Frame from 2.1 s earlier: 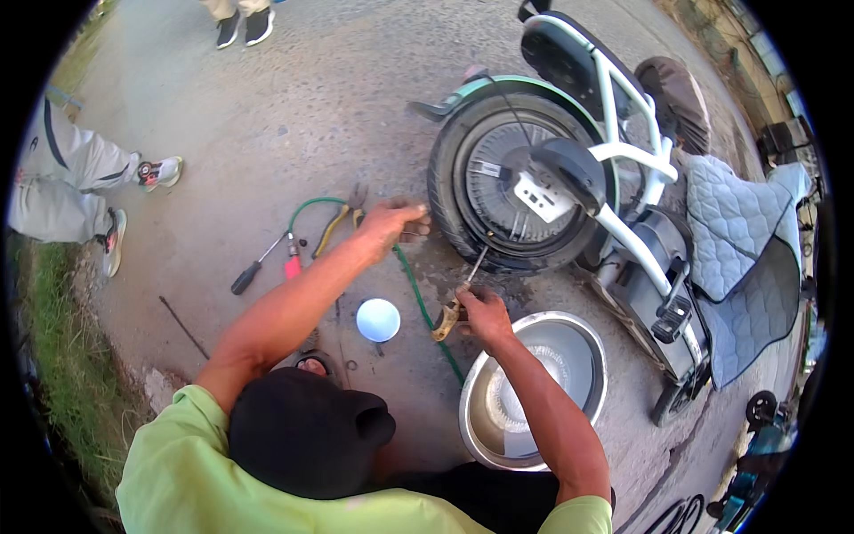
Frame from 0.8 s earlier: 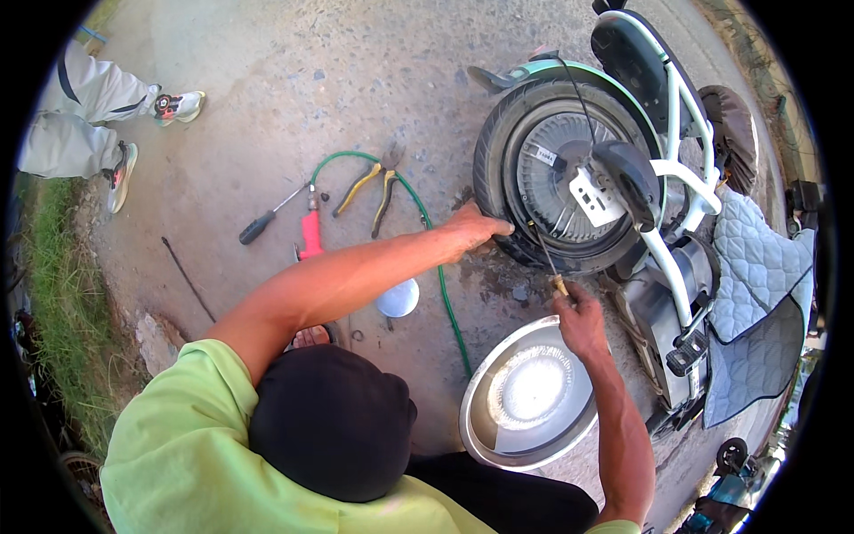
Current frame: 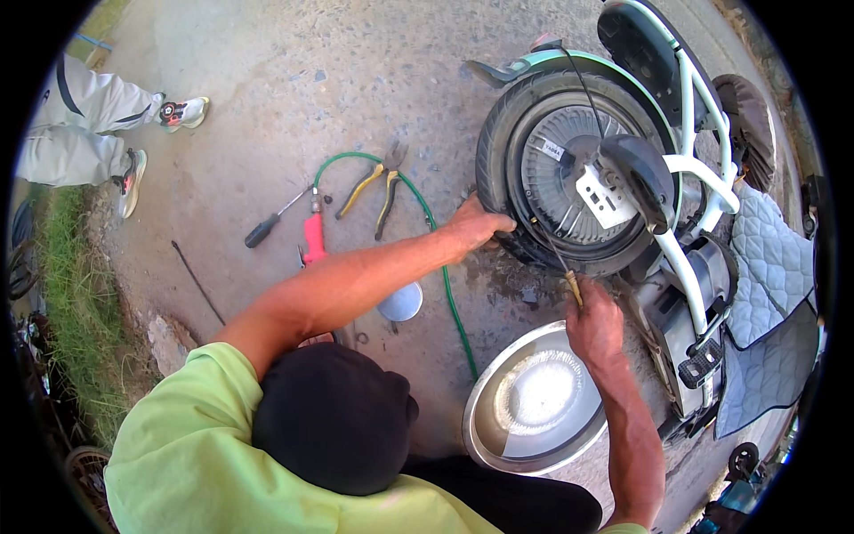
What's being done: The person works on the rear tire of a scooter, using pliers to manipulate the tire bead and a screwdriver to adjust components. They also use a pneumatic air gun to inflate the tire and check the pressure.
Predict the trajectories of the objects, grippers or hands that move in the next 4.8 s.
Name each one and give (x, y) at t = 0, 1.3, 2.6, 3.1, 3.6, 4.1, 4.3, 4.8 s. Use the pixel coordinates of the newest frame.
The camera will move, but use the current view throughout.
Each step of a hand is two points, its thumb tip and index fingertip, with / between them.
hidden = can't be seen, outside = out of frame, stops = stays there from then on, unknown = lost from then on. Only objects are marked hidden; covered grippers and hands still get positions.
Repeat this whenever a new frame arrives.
yellow-handled screwdriver: (571, 279) (507, 284) (502, 280) stops
left hand: (515, 225)/(511, 208) (521, 227)/(511, 204) (522, 242)/(505, 224) (521, 235)/(509, 240) (516, 236)/(508, 231) (518, 243)/(507, 230) (520, 249)/(504, 229) (516, 241)/(503, 225)
right hand: (571, 296)/(578, 278) (502, 283)/(485, 285) (488, 275)/(491, 285) stops

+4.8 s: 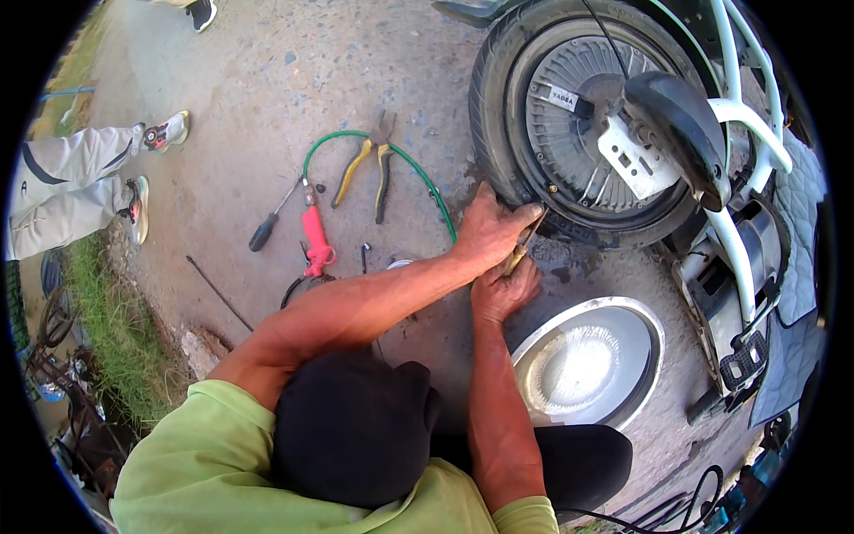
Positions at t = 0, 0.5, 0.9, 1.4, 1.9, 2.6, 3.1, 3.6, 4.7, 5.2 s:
yellow-handled screwdriver: (519, 252) (520, 247) (519, 250) (520, 247) (520, 253) (520, 250) (479, 276) (461, 291) stops
yellow and black pliers: (372, 159) (372, 159) (372, 159) (372, 159) (372, 159) (372, 159) (381, 158) (397, 188) (585, 249) (575, 247)
left hand: (535, 208)/(520, 188) (535, 204)/(519, 190) (530, 201)/(507, 186) (539, 197)/(516, 175) (540, 195)/(511, 178) (540, 201)/(527, 195) (401, 173)/(377, 139) (422, 193)/(405, 153) (492, 269)/(496, 253) (500, 220)/(496, 207)
right hand: (503, 248)/(510, 258) (503, 244)/(509, 257) (500, 246)/(508, 257) (503, 244)/(510, 254) (502, 247)/(511, 257) (507, 247)/(509, 249) (469, 286)/(479, 285) (458, 266)/(463, 241) (600, 303)/(601, 253) (604, 272)/(576, 254)

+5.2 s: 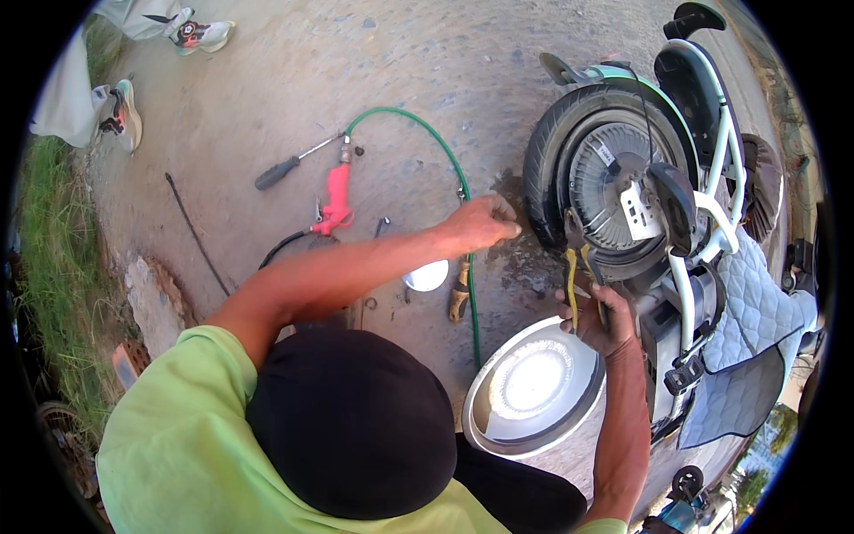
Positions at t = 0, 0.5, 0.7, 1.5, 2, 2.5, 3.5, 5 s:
yellow and black pliers: (579, 263) (564, 248) (564, 247) (565, 240) (566, 238) (565, 240) (564, 241) (609, 225)
left hand: (517, 230)/(510, 221) (546, 210)/(529, 188) (547, 210)/(530, 189) (555, 201)/(546, 180) stops
right hand: (595, 286)/(568, 272) (562, 280)/(554, 259) (558, 282)/(555, 260) (578, 281)/(561, 257) (574, 276)/(557, 254) (564, 278)/(557, 254) (557, 287)/(550, 257) (639, 251)/(628, 255)

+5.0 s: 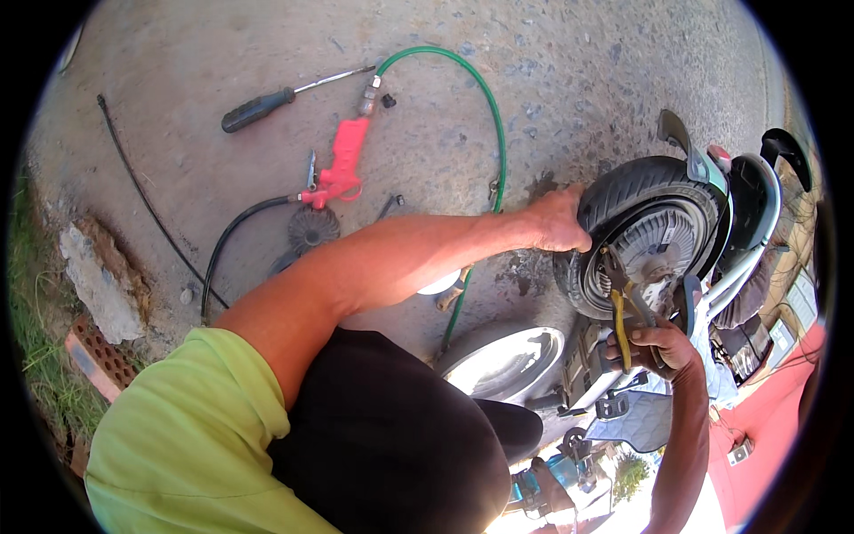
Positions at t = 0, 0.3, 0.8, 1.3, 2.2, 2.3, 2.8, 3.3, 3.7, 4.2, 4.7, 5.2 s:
yellow and black pliers: (624, 300) (628, 294) (627, 295) (621, 300) (614, 303) (614, 299) (623, 292) (599, 292) (588, 287) (589, 286) (588, 287) (593, 283)
left hand: (584, 244)/(580, 201) (584, 244)/(579, 202) (584, 242)/(577, 201) (582, 242)/(578, 202) (581, 243)/(579, 202) (583, 242)/(581, 202) (592, 235)/(597, 203) stops
right hand: (634, 336)/(621, 316) (640, 330)/(627, 307) (629, 333)/(620, 328) (626, 346)/(612, 320) (620, 347)/(604, 327) (621, 349)/(603, 320) (635, 342)/(607, 308) (590, 347)/(577, 309) (571, 335)/(571, 290) (570, 321)/(565, 290) (568, 317)/(557, 299) (580, 324)/(558, 296)

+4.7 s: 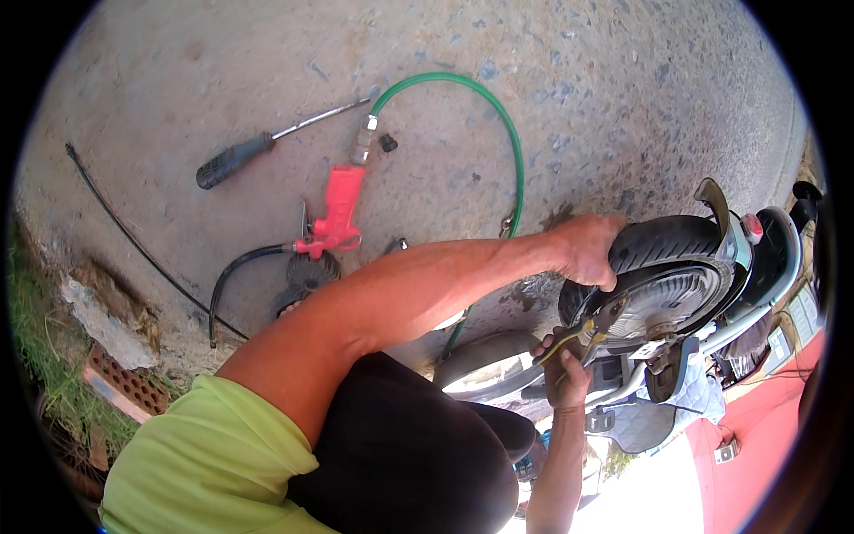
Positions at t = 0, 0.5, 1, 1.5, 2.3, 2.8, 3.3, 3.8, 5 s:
yellow and black pliers: (590, 331) (595, 337) (591, 328) (584, 327) (584, 330) (527, 350) (464, 320) stops
left hand: (606, 281)/(615, 245) (606, 285)/(615, 245) (605, 281)/(612, 242) (605, 284)/(613, 242) (601, 284)/(618, 232) (599, 281)/(618, 226) (599, 277)/(621, 231) (600, 283)/(612, 238) (603, 284)/(609, 245)
right hand: (566, 353)/(559, 329) (575, 370)/(560, 334) (556, 355)/(553, 326) (544, 351)/(546, 317) (556, 360)/(550, 321) (512, 373)/(508, 356) (611, 311)/(594, 308) (613, 293)/(605, 299) (628, 297)/(611, 307)

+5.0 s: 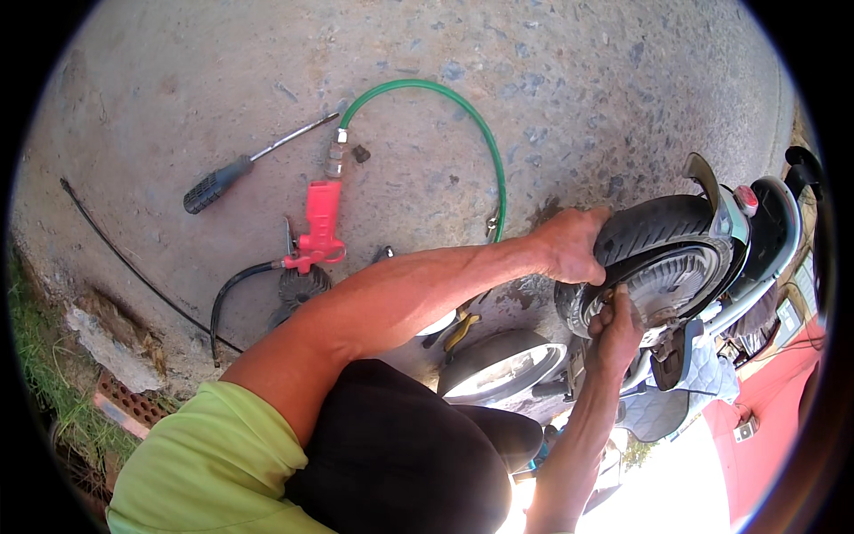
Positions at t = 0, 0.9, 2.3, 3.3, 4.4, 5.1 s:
yellow-handled screwdriver: (463, 304) (463, 304) (529, 377) (565, 298) (562, 301) (551, 334)
left hand: (597, 275)/(600, 234) (601, 268)/(615, 225) (619, 244)/(620, 199) (615, 253)/(617, 201) (616, 259)/(621, 202) (625, 193)/(633, 210)
right hand: (624, 285)/(608, 297) (567, 327)/(580, 307) (497, 402)/(492, 374) (529, 295)/(529, 287) (516, 309)/(519, 303) (513, 345)/(511, 334)

